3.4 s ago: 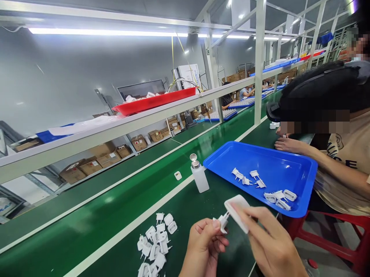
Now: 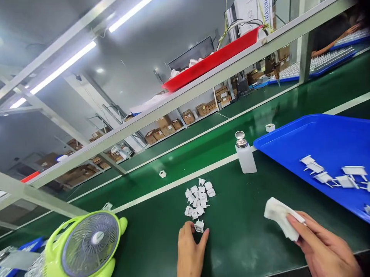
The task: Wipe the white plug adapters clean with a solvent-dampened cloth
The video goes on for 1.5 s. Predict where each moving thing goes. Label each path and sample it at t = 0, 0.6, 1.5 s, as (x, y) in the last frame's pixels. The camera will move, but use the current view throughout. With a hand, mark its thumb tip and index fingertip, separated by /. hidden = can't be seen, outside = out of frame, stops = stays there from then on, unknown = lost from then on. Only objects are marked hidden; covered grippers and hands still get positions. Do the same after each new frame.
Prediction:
white cleaning cloth: hidden (268, 223) (275, 208)
white plug adapter: (199, 226) (258, 222) (256, 222)
left hand: (203, 228)/(196, 227) (258, 227)/(263, 222) (253, 229)/(254, 222)

